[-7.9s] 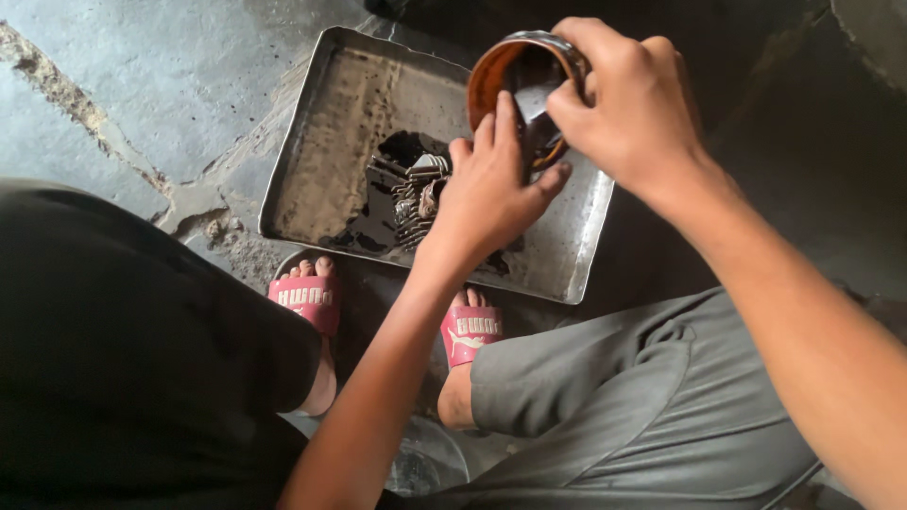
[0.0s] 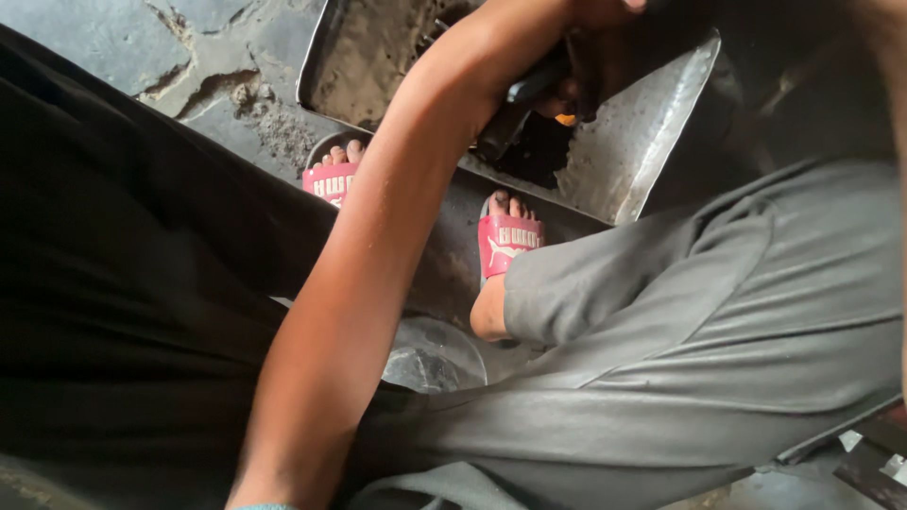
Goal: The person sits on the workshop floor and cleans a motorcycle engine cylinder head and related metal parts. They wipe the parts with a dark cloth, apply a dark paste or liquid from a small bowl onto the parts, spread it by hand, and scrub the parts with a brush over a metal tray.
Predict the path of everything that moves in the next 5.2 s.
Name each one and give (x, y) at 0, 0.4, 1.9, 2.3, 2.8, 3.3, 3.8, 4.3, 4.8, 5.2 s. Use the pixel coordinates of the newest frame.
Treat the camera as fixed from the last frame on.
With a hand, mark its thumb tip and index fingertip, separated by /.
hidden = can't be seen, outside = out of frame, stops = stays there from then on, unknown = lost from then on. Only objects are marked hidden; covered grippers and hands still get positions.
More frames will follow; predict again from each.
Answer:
metal can with orange interior: (624, 42) outside outside outside outside outside outside outside outside outside
dark-handled paintbrush: (507, 125) (490, 76) (493, 62) (472, 66) (473, 68) (488, 46) (488, 74) (531, 68) (506, 69) (509, 80)
blue toothbrush: (536, 81) (503, 31) (496, 33) (476, 35) (475, 35) (482, 8) (482, 40) (526, 36) (500, 36) (504, 48)
left hand: (618, 9)/(608, 73) outside outside outside outside outside outside outside outside outside

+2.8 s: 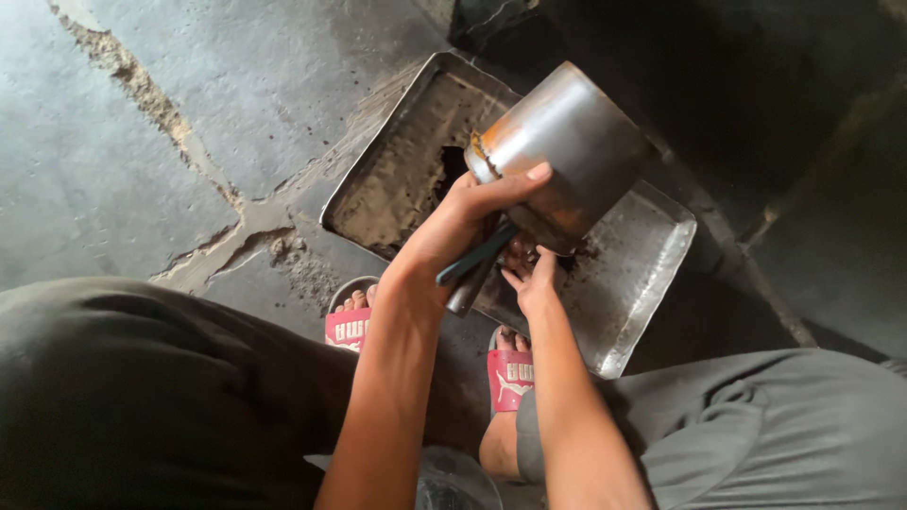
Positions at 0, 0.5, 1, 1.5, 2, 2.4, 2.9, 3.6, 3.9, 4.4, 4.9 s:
metal can with orange interior: (560, 153) (600, 137) (611, 157) (651, 155) (618, 152) (615, 153) (603, 155) (549, 154) (562, 155) (535, 150) (552, 156)
dark-handled paintbrush: (475, 280) (485, 277) (486, 292) (522, 294) (501, 293) (506, 289) (500, 283) (462, 283) (471, 285) (443, 286) (453, 283)
blue toothbrush: (476, 255) (480, 250) (481, 268) (516, 271) (495, 268) (500, 264) (493, 261) (450, 262) (460, 261) (431, 263) (444, 259)
left hand: (539, 169)/(550, 170) (545, 149)/(556, 177) (542, 177)/(556, 191) (591, 178)/(601, 200) (555, 173)/(581, 197) (548, 173)/(574, 193) (533, 170)/(553, 199) (481, 167)/(506, 182) (494, 160)/(513, 181) (471, 163)/(498, 178) (485, 162)/(498, 186)
right hand: (540, 233)/(525, 234) (583, 187)/(568, 185) (707, 64)/(609, 92) (749, 59)/(663, 75) (715, 55)/(628, 73) (712, 65)/(637, 81) (692, 74)/(624, 93) (633, 81)/(558, 116) (650, 84)/(562, 115) (614, 82)/(562, 136) (634, 94)/(551, 131)

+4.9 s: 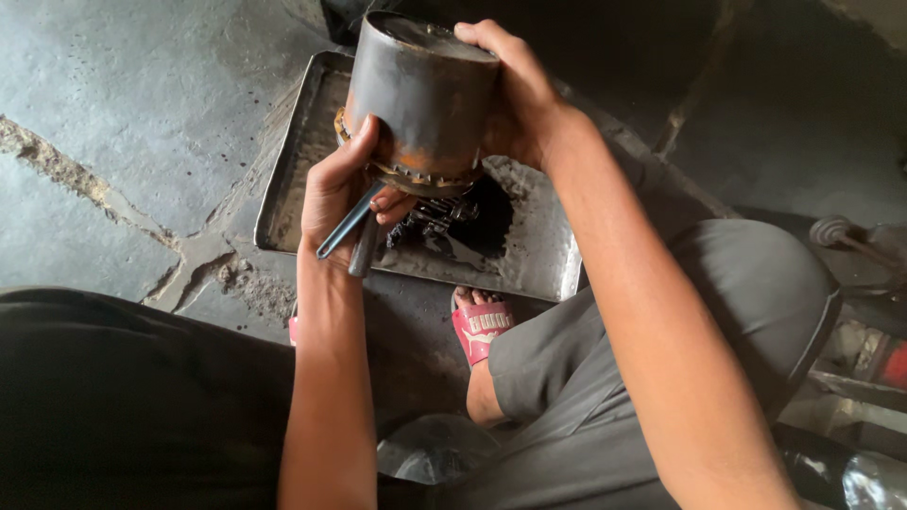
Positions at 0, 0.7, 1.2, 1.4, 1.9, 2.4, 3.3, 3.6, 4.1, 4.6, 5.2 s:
metal can with orange interior: (418, 102) (423, 104) (390, 100) (356, 104) (474, 113) (410, 119) (579, 205) (628, 225) (636, 244) (632, 278) (642, 278)
dark-handled paintbrush: (366, 241) (367, 244) (348, 245) (321, 253) (408, 240) (363, 246) (566, 208) (609, 226) (615, 244) (633, 228) (490, 188)
blue toothbrush: (350, 221) (353, 223) (332, 226) (304, 235) (397, 217) (357, 224) (543, 232) (583, 233) hidden hidden (601, 253)
left hand: (359, 122)/(377, 141) (364, 121)/(385, 135) (342, 126)/(361, 137) (302, 133)/(331, 139) (422, 123)/(444, 141) (399, 144)/(411, 158) (548, 250)/(561, 189) (564, 258)/(586, 205) (594, 253)/(599, 233) (635, 237)/(639, 215) (491, 196)/(482, 183)
right hand: (466, 25)/(416, 82) (470, 27)/(426, 80) (438, 17)/(405, 68) (403, 22)/(370, 68) (536, 37)/(486, 66) (471, 62)/(464, 72) (608, 200)/(616, 176) (645, 230)/(647, 226) (656, 251)/(645, 251) (648, 290)/(648, 295) (625, 245)/(643, 242)

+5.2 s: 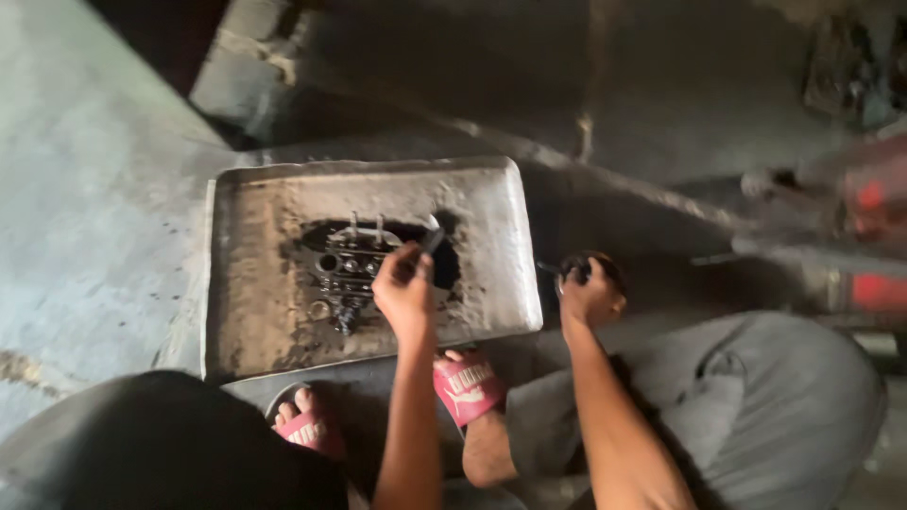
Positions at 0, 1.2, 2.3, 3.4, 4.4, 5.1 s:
metal can with orange interior: (595, 286) (571, 287) stops
dark-handled paintbrush: (422, 248) hidden hidden (459, 280) stops
small dark cleaning cloth: (344, 319) hidden hidden (421, 291) (308, 270) (408, 278)
left hand: (427, 254)/(415, 244) (391, 320)/(376, 313) (359, 313)/(336, 307) (379, 308)/(370, 305) (356, 306)/(331, 296) (362, 305)/(337, 306)
right hand: (572, 257)/(588, 248) (410, 260)/(410, 245) (380, 258)/(394, 240) (393, 282)/(409, 282) (299, 258)/(294, 254) (396, 271)/(400, 266)

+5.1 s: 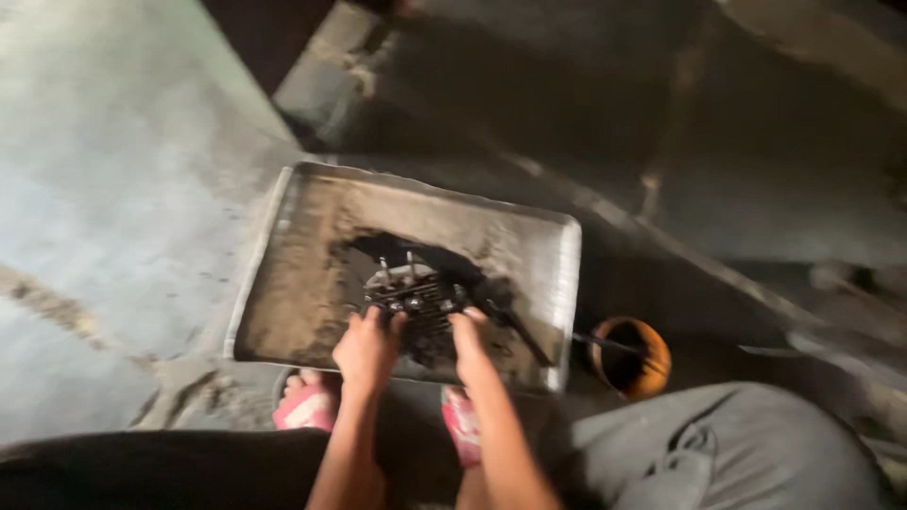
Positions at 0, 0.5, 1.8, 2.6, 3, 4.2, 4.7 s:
finned engine cylinder head: (411, 300) (387, 274) (421, 289) (418, 288) (416, 287) stops
small dark cleaning cloth: (456, 306) hidden (436, 314) (475, 307) (494, 304) (470, 333) (470, 317)
left hand: (403, 320)/(378, 316) (413, 327)/(391, 313) (449, 336)/(453, 342) (460, 330)/(444, 327) (465, 316)/(439, 304) (447, 324)/(447, 328) (412, 287)/(398, 292)
right hand: (445, 295)/(449, 291) (434, 304)/(441, 265) (446, 298)/(433, 303) (457, 308)/(472, 300) (491, 276)/(496, 260) (458, 314)/(458, 309) (462, 309)/(459, 301)

